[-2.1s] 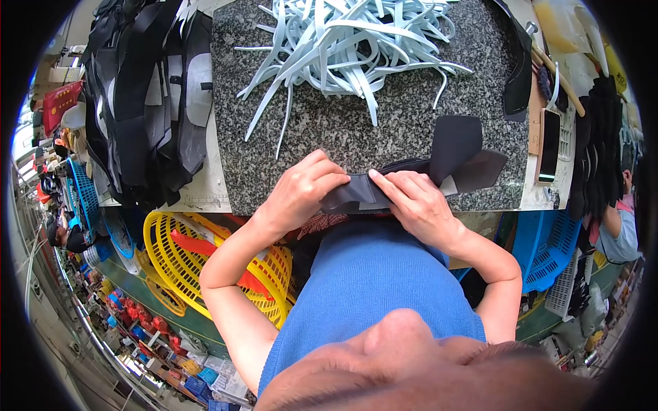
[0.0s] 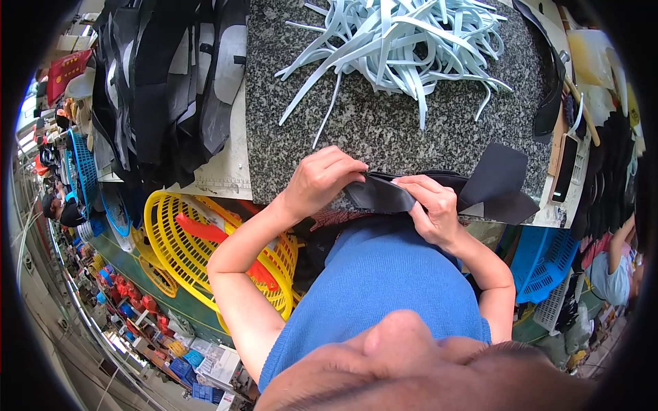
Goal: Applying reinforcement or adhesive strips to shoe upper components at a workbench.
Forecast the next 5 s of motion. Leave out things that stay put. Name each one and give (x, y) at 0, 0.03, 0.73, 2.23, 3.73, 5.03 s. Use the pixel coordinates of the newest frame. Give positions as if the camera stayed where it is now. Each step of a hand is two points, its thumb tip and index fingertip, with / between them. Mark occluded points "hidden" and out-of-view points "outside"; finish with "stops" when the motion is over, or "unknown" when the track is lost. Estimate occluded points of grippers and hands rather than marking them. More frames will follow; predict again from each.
black shoe upper piece: (422, 190) (422, 190) (414, 190) (443, 189) (448, 192) (456, 189)
left hand: (358, 179)/(361, 167) (358, 179)/(362, 167) (350, 172)/(358, 165) (451, 192)/(463, 174) (466, 201)/(485, 169) (440, 203)/(439, 193)
right hand: (407, 200)/(396, 186) (405, 200)/(395, 185) (368, 220)/(372, 175) (494, 174)/(504, 162) (499, 166)/(497, 161) (456, 222)/(454, 179)

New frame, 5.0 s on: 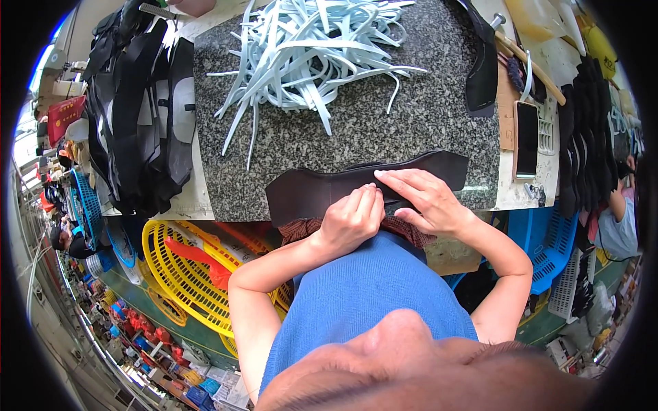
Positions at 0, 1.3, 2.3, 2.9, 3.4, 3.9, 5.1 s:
black shoe upper piece: (368, 183) (364, 183) (373, 179) (377, 202) (487, 41) stops
black shoe upper piece: (125, 113) (125, 113) (125, 113) (125, 113) (125, 113) (96, 101) (332, 199)
left hand: (375, 201)/(372, 192) (369, 207)/(371, 196) (359, 198)/(360, 189) (370, 206)/(368, 189) (215, 71)/(176, 50) (111, 117)/(102, 116) (291, 197)/(292, 186)
right hand: (392, 218)/(380, 175) (378, 226)/(374, 175) (372, 202)/(375, 192) (400, 194)/(406, 187) (505, 59)/(500, 59) (404, 51)/(401, 39) (327, 198)/(330, 191)

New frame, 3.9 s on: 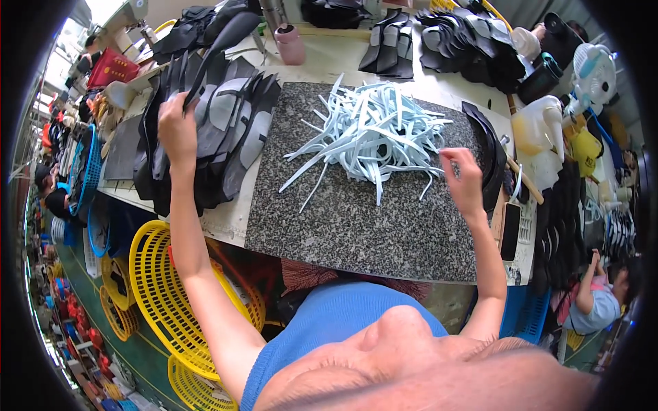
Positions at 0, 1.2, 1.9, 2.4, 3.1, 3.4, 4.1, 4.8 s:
black shoe upper piece: (200, 77) (362, 257) (360, 255) (375, 258) (379, 255) (382, 252) stops
light blue reinforcement strip: hidden (354, 250) (367, 248) (377, 248) (377, 247) (381, 246) stops
left hand: (197, 102)/(189, 94) (331, 248)/(335, 240) (332, 250)/(337, 241) (338, 261)/(347, 252) (386, 270)/(393, 251) (385, 268)/(394, 248) (386, 268)/(401, 243) (386, 268)/(402, 242)
right hand: (443, 160)/(443, 151) (362, 255)/(366, 251) (354, 246)/(366, 243) (403, 252)/(406, 251) (402, 250)/(409, 244) (421, 249)/(423, 242) (427, 236)/(432, 231) (427, 238)/(432, 235)

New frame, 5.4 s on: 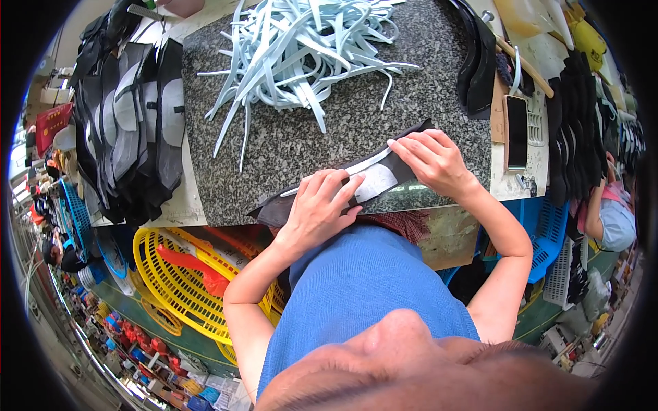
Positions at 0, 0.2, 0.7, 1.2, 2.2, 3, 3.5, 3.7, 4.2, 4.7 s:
black shoe upper piece: (347, 185) (345, 183) (345, 185) (348, 184) (367, 182) (367, 187) (361, 191) (360, 195) (359, 197) (354, 197)
light blue reinforcement strip: (342, 173) (342, 172) (342, 174) (346, 171) (362, 175) hidden hidden hidden hidden hidden
left hand: (354, 209)/(362, 177) (346, 209)/(352, 191) (344, 212)/(347, 195) (343, 212)/(345, 202) (358, 216)/(359, 207) (344, 217)/(338, 202) (299, 200)/(305, 176) (298, 206)/(304, 185) (296, 196)/(301, 186) (289, 204)/(299, 190)
right hand: (408, 159)/(393, 144) (410, 159)/(388, 150) (411, 161)/(388, 147) (375, 189)/(362, 174) (378, 172)/(380, 162) (374, 204)/(365, 179) (361, 215)/(345, 184) (360, 216)/(338, 188) (353, 214)/(334, 189) (318, 231)/(307, 186)

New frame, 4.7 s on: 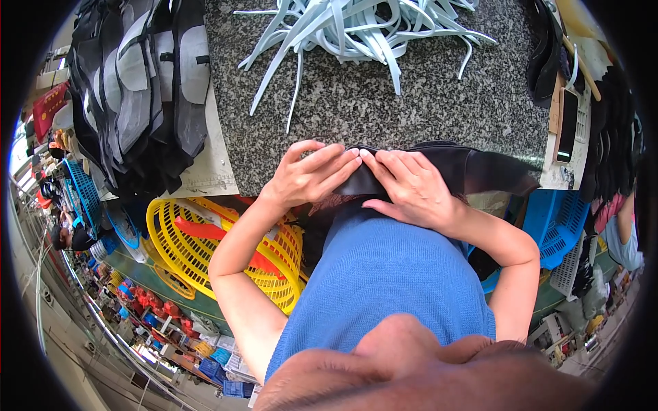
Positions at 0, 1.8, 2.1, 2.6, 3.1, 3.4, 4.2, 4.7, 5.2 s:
black shoe upper piece: (416, 170) (422, 167) (429, 167) (435, 159) (433, 154) (434, 149) (430, 165) stops
left hand: (340, 172)/(355, 157) (352, 196)/(367, 176) (403, 198)/(419, 167) (459, 177)/(447, 147) (434, 127)/(436, 119) (438, 123)/(435, 117) (435, 163)/(436, 173) (442, 164)/(436, 170) (434, 160)/(448, 146)
right hand: (371, 203)/(365, 153) (380, 207)/(379, 159) (428, 203)/(435, 197) (476, 161)/(482, 147) (476, 148)/(482, 143) (475, 141)/(480, 136) (499, 130)/(512, 111) (493, 146)/(481, 133) (488, 145)/(481, 137)

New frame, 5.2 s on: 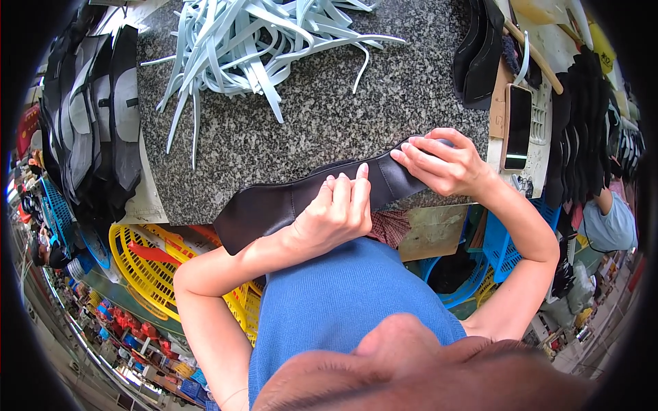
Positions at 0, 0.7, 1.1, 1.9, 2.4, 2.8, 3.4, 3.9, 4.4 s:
black shoe upper piece: (331, 188) (328, 185) (325, 186) (337, 189) (344, 188) (332, 198) (343, 196) (336, 193) (332, 188)
left hand: (341, 185)/(355, 168) (359, 208)/(344, 178) (371, 193)/(379, 149) (391, 176)/(380, 166) (390, 178)/(385, 155) (392, 186)/(387, 161) (396, 197)/(409, 145) (360, 206)/(363, 174) (335, 208)/(331, 189)
right hand: (408, 161)/(398, 154) (424, 159)/(402, 147) (418, 161)/(397, 148) (416, 138)/(411, 131) (406, 141)/(409, 135) (406, 144)/(409, 137) (430, 130)/(422, 121) (393, 209)/(395, 157) (358, 222)/(346, 175)

